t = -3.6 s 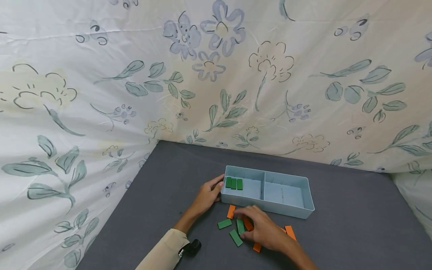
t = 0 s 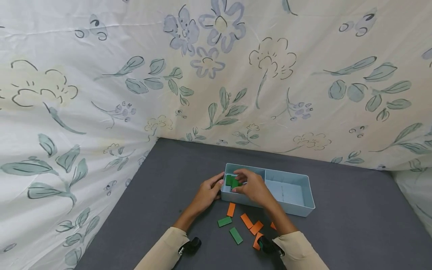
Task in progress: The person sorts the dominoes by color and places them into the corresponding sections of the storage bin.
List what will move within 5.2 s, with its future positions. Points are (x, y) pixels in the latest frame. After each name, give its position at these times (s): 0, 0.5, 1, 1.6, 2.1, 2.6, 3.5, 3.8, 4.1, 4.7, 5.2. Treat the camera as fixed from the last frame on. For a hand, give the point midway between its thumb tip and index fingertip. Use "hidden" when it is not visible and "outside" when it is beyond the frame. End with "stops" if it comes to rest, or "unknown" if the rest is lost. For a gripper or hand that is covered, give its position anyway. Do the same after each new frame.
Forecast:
green domino: (235, 184) (233, 185) (230, 186) (225, 191) stops
right hand: (235, 182) (232, 183) (230, 185) (230, 183) (231, 180) (231, 186) (236, 208) (236, 216) (235, 225) (232, 234) (229, 241)

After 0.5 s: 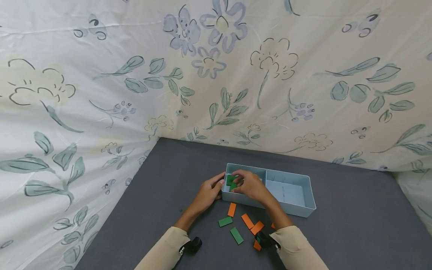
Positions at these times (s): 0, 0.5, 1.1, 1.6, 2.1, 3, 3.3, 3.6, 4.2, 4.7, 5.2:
green domino: (234, 185) (231, 186) (225, 192) stops
right hand: (232, 183) (230, 185) (230, 184) (232, 180) (232, 186) (237, 209) (237, 216) (235, 225) (233, 234) (229, 241) (228, 243)

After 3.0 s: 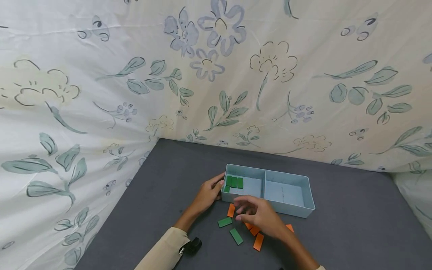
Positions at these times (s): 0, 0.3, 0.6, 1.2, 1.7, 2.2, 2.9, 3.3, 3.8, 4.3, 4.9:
green domino: (236, 236) (236, 236) (236, 236) (234, 238) (231, 242) (231, 243) (229, 242) (229, 240) (227, 236) (224, 230) (227, 217)
left hand: (227, 178) (226, 178) (226, 179) (225, 179) (224, 183) (223, 183) (223, 182) (223, 184) (223, 185) (219, 188) (218, 188)
right hand: (236, 210) (236, 217) (235, 226) (232, 235) (228, 242) (228, 244) (225, 242) (226, 240) (226, 235) (223, 227) (226, 217)

